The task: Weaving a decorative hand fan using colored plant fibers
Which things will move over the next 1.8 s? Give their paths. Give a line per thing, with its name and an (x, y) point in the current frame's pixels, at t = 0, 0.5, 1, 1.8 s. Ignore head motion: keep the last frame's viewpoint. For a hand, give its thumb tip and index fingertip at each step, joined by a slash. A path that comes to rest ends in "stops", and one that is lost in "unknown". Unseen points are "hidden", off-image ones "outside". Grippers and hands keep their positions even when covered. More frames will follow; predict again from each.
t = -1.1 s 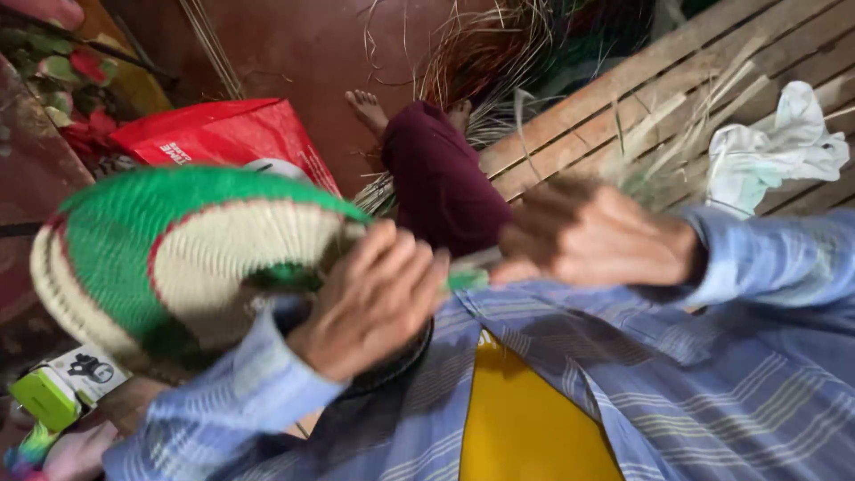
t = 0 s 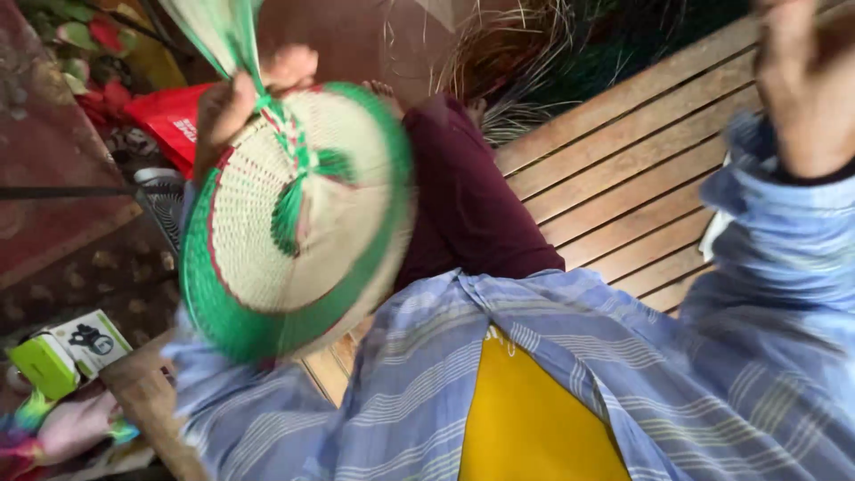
round green and cream woven fan: (297, 214) (422, 186) (435, 179) (470, 180)
left hand: (259, 90)/(305, 81) (367, 121)/(344, 131) (405, 122)/(387, 109) (474, 106)/(455, 113)
right hand: outside/(795, 38) (429, 105)/(427, 101) (429, 116)/(420, 100) (510, 101)/(499, 94)

